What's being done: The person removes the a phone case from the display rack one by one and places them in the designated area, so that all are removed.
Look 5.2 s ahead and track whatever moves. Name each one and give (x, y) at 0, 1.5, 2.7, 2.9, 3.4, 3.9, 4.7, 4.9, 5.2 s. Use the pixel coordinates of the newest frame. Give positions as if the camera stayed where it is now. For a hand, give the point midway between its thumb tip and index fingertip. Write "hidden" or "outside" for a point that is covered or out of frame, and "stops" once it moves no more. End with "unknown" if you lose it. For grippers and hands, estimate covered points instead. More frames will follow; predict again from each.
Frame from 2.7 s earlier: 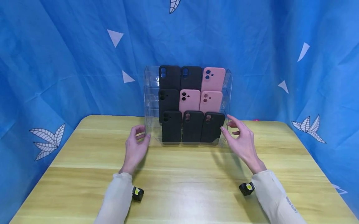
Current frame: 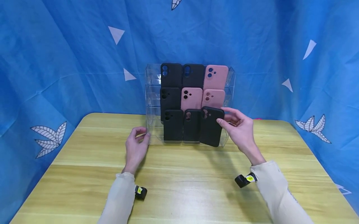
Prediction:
black phone case: (211, 126) (193, 154) (178, 163) (174, 163) (169, 163) stops
right hand: (220, 114) (201, 137) (183, 146) (181, 146) (176, 147) (176, 148) (180, 145) (183, 141) (188, 134)

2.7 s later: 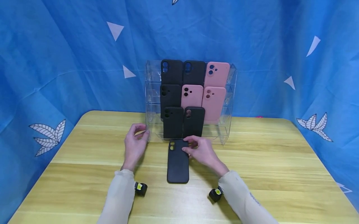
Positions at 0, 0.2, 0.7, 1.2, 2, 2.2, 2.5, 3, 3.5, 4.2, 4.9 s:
black phone case: (178, 162) (175, 161) (169, 162) stops
right hand: (184, 144) (181, 145) (177, 146) (176, 147) (180, 144) (183, 140) (189, 133) (201, 124) stops

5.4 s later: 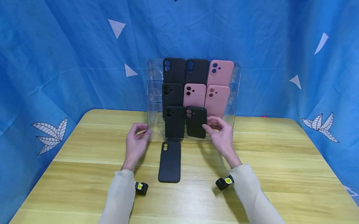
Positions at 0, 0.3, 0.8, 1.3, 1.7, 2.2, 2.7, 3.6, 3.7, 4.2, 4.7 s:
black phone case: (196, 122) (197, 120) (198, 122) (199, 129) (201, 135) (199, 144) (197, 153) (193, 161) (192, 162) stops
right hand: (206, 122) (207, 121) (208, 123) (210, 125) (211, 129) (207, 137) (206, 144) (199, 155) stops

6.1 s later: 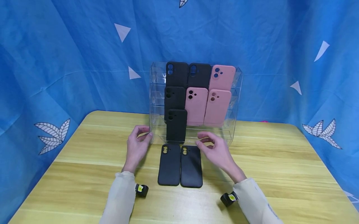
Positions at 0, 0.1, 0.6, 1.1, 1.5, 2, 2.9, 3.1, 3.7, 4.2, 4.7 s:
black phone case: (177, 126) (177, 126) (177, 126) (177, 126) (176, 126) (176, 126) (173, 126) (173, 126) (178, 127) (188, 133) (195, 137)
right hand: (197, 138) (196, 136) (192, 126) (188, 121) (186, 121) (185, 121) (182, 123) (183, 122) (187, 117) (195, 122) (202, 125)

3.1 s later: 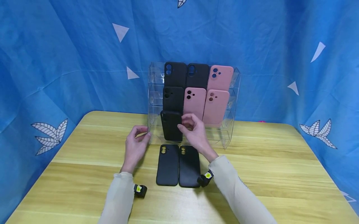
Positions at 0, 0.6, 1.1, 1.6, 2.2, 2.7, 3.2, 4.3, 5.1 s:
black phone case: (172, 126) (177, 127) (187, 133) (193, 137) (199, 145) (204, 149) (211, 156) (214, 165) (211, 167)
right hand: (181, 122) (186, 117) (194, 122) (200, 125) (206, 132) (210, 137) (218, 143) (219, 151) (216, 155)

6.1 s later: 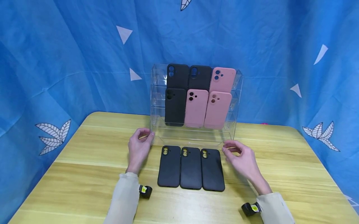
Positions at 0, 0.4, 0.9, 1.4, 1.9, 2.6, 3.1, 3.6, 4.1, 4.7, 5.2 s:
pink phone case: (218, 110) (218, 110) (218, 110) (218, 110) (218, 110) (218, 111) (218, 112) (218, 108) (218, 106) (218, 119) (223, 129)
right hand: (223, 146) (225, 136) (230, 121) (231, 107) (229, 100) (227, 100) (228, 102) (227, 99) (228, 93) (227, 103) (232, 112)

